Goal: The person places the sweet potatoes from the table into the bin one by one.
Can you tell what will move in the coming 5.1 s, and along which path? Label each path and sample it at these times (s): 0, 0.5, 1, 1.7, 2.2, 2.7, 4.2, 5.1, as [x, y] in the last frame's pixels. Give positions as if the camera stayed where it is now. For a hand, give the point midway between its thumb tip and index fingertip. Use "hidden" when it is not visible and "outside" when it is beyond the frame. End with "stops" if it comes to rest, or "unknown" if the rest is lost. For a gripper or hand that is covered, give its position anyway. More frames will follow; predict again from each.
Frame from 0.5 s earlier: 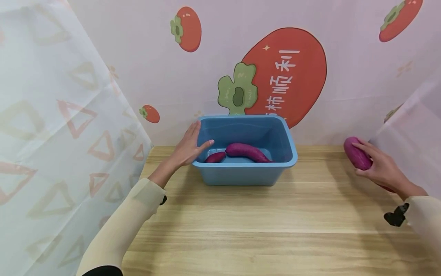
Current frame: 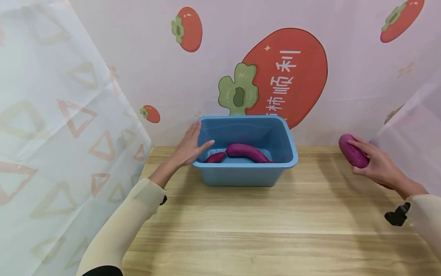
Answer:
plump purple sweet potato: [354, 151] [348, 146] [342, 141] [334, 135] [325, 128] [314, 123] [283, 118] [267, 117]
right hand: [352, 156] [346, 150] [340, 147] [333, 140] [324, 135] [313, 129] [281, 125] [266, 124]

